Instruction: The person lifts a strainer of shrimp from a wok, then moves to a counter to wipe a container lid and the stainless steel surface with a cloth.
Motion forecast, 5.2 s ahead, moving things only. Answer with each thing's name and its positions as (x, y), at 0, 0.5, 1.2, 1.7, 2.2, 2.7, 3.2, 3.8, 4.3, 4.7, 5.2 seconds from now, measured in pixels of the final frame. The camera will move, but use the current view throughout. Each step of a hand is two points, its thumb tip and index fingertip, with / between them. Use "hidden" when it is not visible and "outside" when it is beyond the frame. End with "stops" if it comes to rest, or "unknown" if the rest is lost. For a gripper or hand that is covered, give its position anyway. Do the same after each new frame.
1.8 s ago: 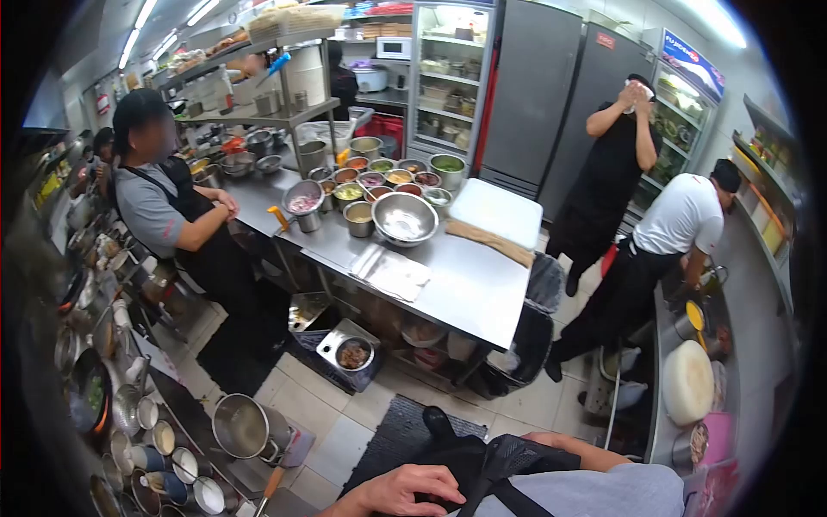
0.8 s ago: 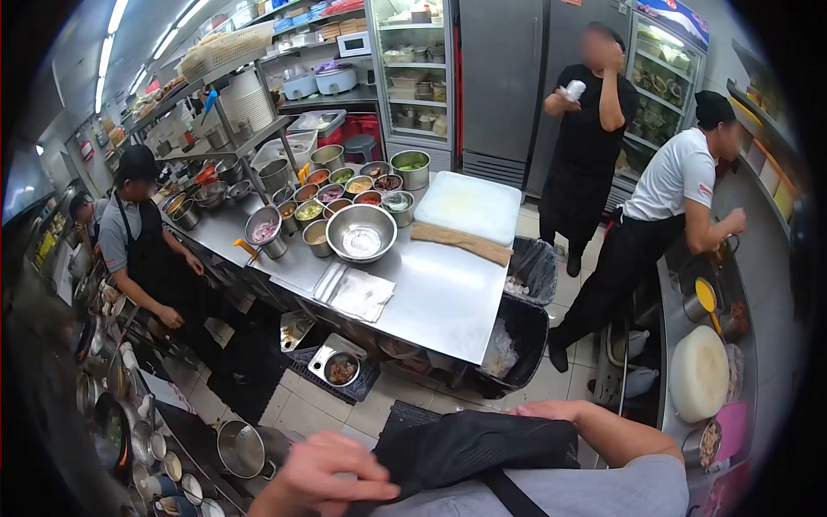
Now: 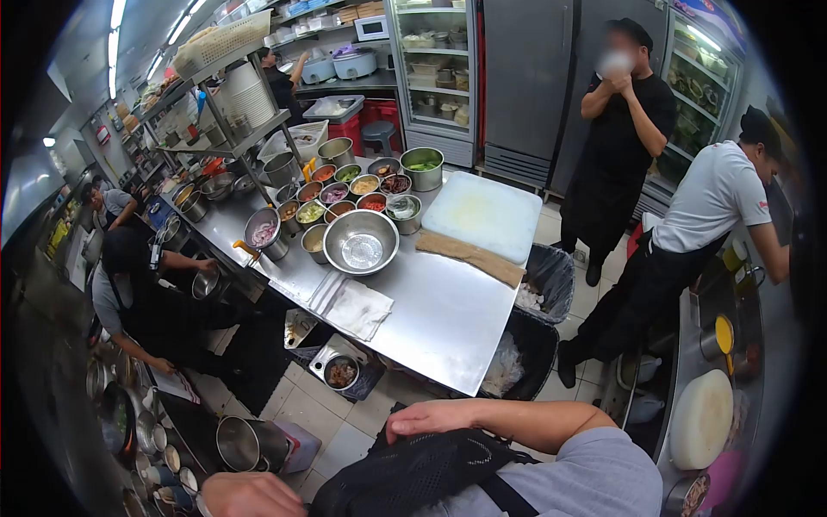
left hand: outside (231, 507)/(243, 503) (251, 492)/(255, 491) (193, 493)/(207, 493) (299, 453)/(304, 447) (294, 445)/(298, 438) (280, 385)/(284, 381) (513, 380)/(500, 385) (450, 377)/(438, 382) (327, 401)/(326, 413) (327, 496)/(329, 500)
right hand: (392, 425)/(396, 441) (493, 474)/(485, 470) (453, 479)/(466, 482) (420, 461)/(430, 460) (539, 441)/(537, 441) (519, 415)/(517, 418) (559, 429)/(557, 430) outside outside (566, 473)/(564, 476) (354, 326)/(352, 324)

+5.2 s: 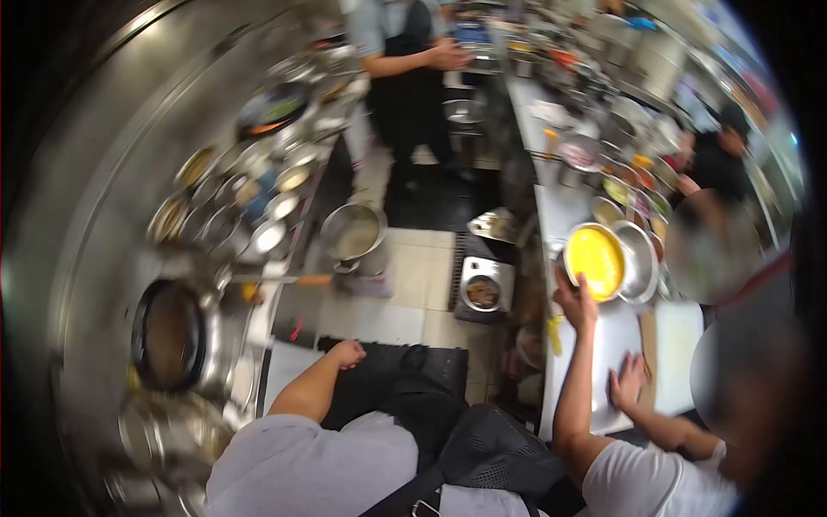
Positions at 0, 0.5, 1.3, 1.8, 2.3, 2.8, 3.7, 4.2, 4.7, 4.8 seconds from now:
beige woven cloth with dark stripes: hidden hidden (534, 340) (534, 340) (534, 340) (535, 348) (508, 380) (444, 322) (386, 287) (386, 293)
left hand: (365, 351)/(361, 354) (325, 377)/(315, 371) (320, 328)/(311, 324) (326, 338)/(324, 330) (349, 320)/(350, 312) (347, 359)/(348, 353) (476, 361)/(488, 353) (430, 302)/(447, 309) (336, 244)/(372, 221) (348, 294)/(394, 248)
right hand: (563, 304)/(564, 300) (544, 253)/(543, 251) (434, 514)/(431, 513) (400, 494)/(407, 493) (477, 402)/(502, 384) (530, 350)/(542, 348) (513, 400)/(518, 399) (448, 339)/(452, 326) (404, 308)/(407, 301) (404, 312)/(407, 305)

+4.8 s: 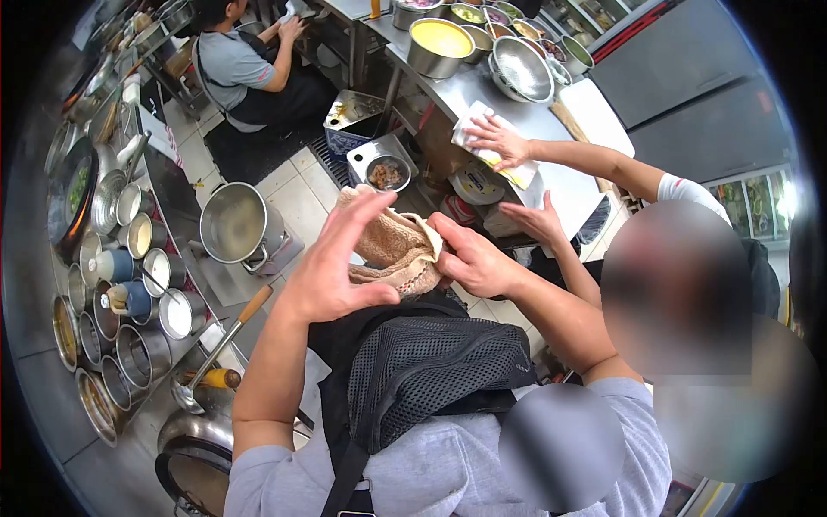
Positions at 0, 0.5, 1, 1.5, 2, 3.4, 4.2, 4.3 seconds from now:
beige woven cloth with dark stripes: (394, 248) (454, 270) (448, 292) (444, 329) hidden (628, 377) (628, 412) (621, 413)
left hand: (393, 293)/(379, 190) (451, 280)/(445, 229) (448, 303)/(437, 271) (441, 334)/(435, 307) unknown
right hand: (437, 250)/(427, 241) (481, 255)/(468, 250) (468, 277)/(454, 276) (474, 311)/(465, 304) unknown

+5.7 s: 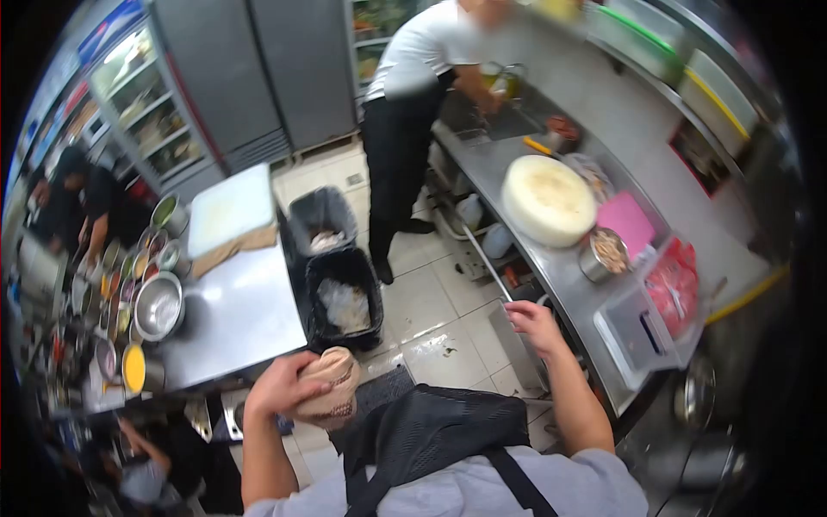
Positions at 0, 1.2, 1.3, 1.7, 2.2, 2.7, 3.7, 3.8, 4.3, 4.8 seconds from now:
beige woven cloth with dark stripes: (328, 386) (360, 187) (372, 195) (373, 167) (315, 152) (313, 123) (349, 75) (346, 69) (352, 36) (335, 27)
left hand: (327, 385)/(319, 366) (358, 189)/(354, 186) (366, 183)/(359, 180) (374, 164)/(361, 162) (316, 147)/(310, 147) (314, 120)/(310, 118) (350, 72)/(348, 69) (347, 65)/(345, 64) (354, 27)/(351, 28) (334, 20)/(333, 19)
right hand: (511, 312)/(505, 304) (468, 111)/(464, 95) (466, 105)/(464, 87) (443, 66)/(437, 42) (431, 40)/(420, 31) (426, 40)/(418, 34) (456, 34)/(461, 39) (460, 29)/(464, 36) (464, 12)/(464, 10) outside

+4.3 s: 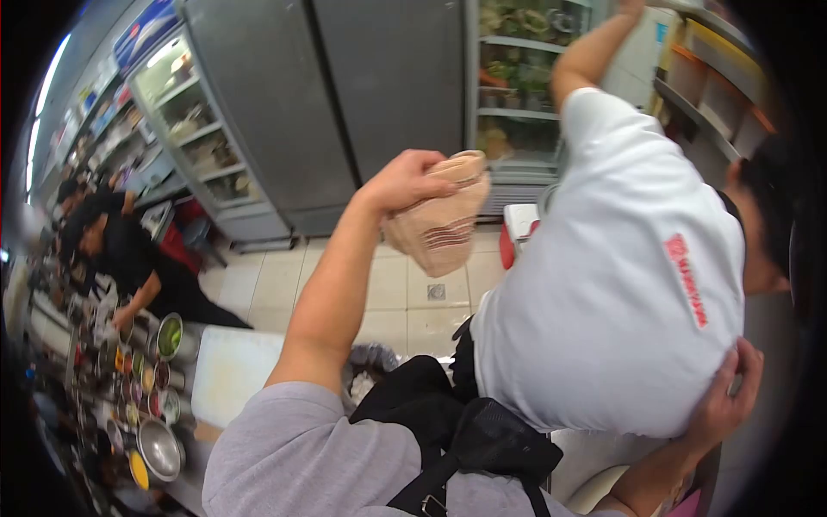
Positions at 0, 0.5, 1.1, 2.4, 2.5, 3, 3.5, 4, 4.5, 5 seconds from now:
beige woven cloth with dark stripes: (442, 215) (407, 165) (403, 348) outside outside outside (602, 514) outside (600, 510) (597, 496)
clear plastic pack of paper towels: hidden (661, 28) (442, 22) (627, 509) (625, 507) (624, 511) (651, 507) stops
white paper towel sheet: hidden hidden hidden hidden hidden hidden (677, 511) outside outside outside
left hand: (451, 190)/(448, 177) (403, 144)/(406, 132) (363, 316)/(376, 292) outside/(580, 516) outside/(569, 514) outside/(562, 495) (607, 514)/(619, 497) outside/(627, 500) (612, 510)/(624, 493) (603, 494)/(613, 479)
right hand: (736, 351)/(740, 338) (760, 313)/(791, 297) (608, 8)/(601, 9) outside outside (647, 511)/(652, 505) (693, 511)/(698, 504) outside outside/(628, 516) outside/(667, 508)

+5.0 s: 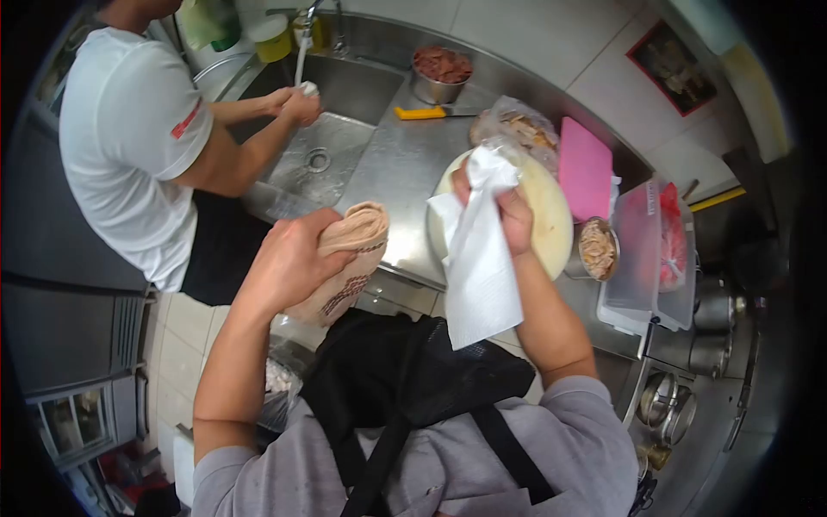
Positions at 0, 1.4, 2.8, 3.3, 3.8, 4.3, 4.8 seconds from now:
beige woven cloth with dark stripes: (346, 262) (373, 234) (402, 332) (452, 321) (469, 306) (290, 314) (259, 326)
clear plastic pack of paper towels: (495, 164) (495, 164) (495, 164) (495, 164) (495, 164) (488, 182) (344, 97)
white paper towel sheet: (479, 265) (431, 228) (462, 298) (564, 272) (513, 261) (512, 229) (436, 162)
left hand: (346, 253)/(340, 227) (359, 248)/(378, 213) (441, 301)/(432, 269) (458, 317)/(451, 285) (475, 292)/(467, 263) (286, 313)/(273, 285) (258, 331)/(232, 297)
right hand: (504, 171)/(472, 164) (448, 220)/(437, 203) (481, 302)/(474, 286) (566, 244)/(562, 228) (499, 245)/(504, 241) (494, 192)/(510, 172) (391, 112)/(378, 93)

